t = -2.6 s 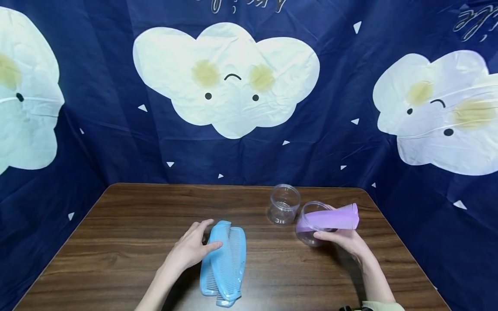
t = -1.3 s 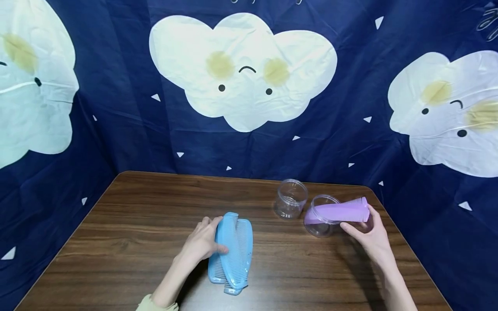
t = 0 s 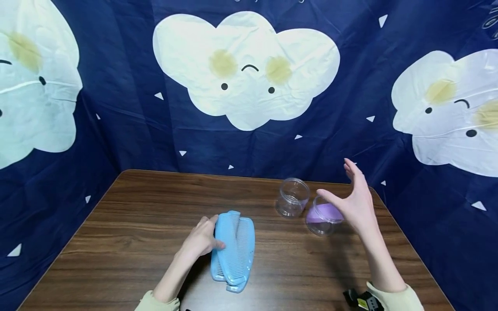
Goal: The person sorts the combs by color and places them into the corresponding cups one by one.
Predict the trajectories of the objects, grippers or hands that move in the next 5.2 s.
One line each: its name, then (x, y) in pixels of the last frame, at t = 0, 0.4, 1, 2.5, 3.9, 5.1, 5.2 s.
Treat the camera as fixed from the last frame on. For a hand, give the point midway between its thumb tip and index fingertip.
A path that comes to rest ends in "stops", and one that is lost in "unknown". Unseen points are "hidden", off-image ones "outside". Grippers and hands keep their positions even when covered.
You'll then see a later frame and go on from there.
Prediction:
light blue comb: (228, 247) (226, 245) (226, 245) (227, 223) (238, 198) (265, 182) (267, 182)
clear plastic cup: (293, 198) (293, 198) (293, 198) (291, 198) (284, 207) (285, 218) (285, 219)
left hand: (212, 231) (208, 229) (213, 237) (218, 216) (226, 196) (254, 181) (255, 181)
right hand: (327, 175) (306, 177) (293, 179) (285, 188) (278, 200) (279, 212) (279, 213)

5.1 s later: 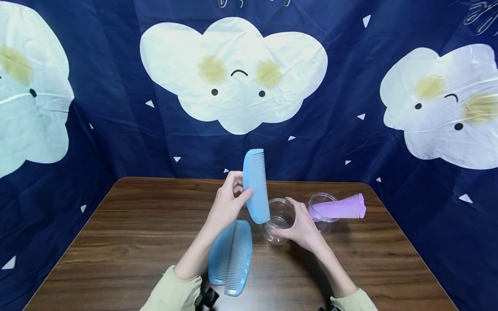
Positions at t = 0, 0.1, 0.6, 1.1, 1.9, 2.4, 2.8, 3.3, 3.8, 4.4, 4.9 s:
light blue comb: (256, 186) (261, 185) (273, 187) (279, 190) (280, 199) (282, 216) stops
light blue comb: (219, 257) (219, 257) (219, 257) (219, 257) (219, 257) (219, 257) (219, 257) (219, 257) (219, 257) (225, 247) (226, 247)
left hand: (244, 185) (246, 185) (256, 188) (260, 192) (262, 200) (246, 198) (231, 204) (222, 215) (218, 225) (218, 228) (217, 230)
right hand: (272, 215) (273, 217) (275, 221) stops

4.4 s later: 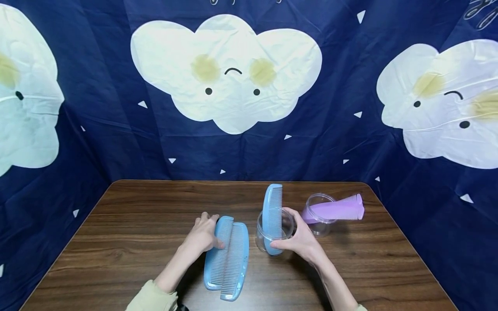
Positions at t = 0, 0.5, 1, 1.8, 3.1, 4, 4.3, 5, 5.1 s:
light blue comb: (217, 252) (218, 252) (217, 251) (222, 237) (255, 195) (273, 195) (274, 200) (274, 215) (272, 215)
left hand: (214, 232) (213, 234) (213, 230) (215, 219) (242, 182) (260, 184) (262, 189) (261, 195) (258, 193)

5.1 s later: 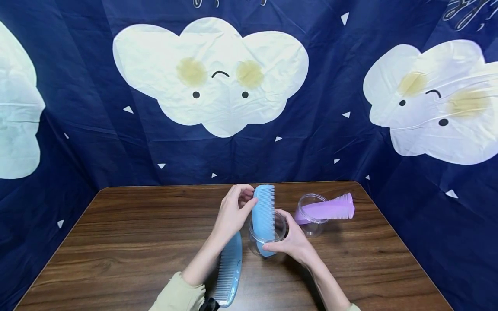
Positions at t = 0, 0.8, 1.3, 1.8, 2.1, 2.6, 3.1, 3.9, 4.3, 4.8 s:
light blue comb: (230, 268) (230, 268) (230, 268) (230, 268) (230, 268) (232, 269) (231, 268) (231, 265) (231, 262) (229, 249)
left hand: (249, 196) (228, 207) (225, 217) (227, 228) (228, 233) (231, 245) (232, 247) (228, 241) (225, 235) (223, 224)

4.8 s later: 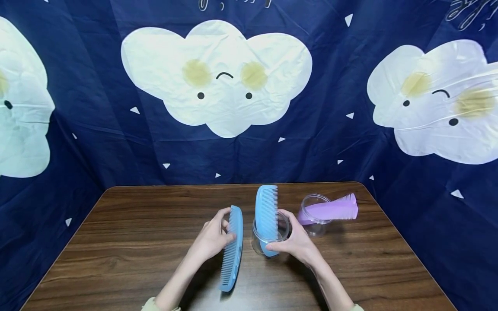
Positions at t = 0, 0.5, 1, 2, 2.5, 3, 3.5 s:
light blue comb: (233, 248) (236, 233) (246, 215) (268, 198) (268, 208) (273, 218) (273, 218)
left hand: (226, 223) (227, 209) (236, 193) (252, 181) (252, 189) (240, 190) (229, 198)

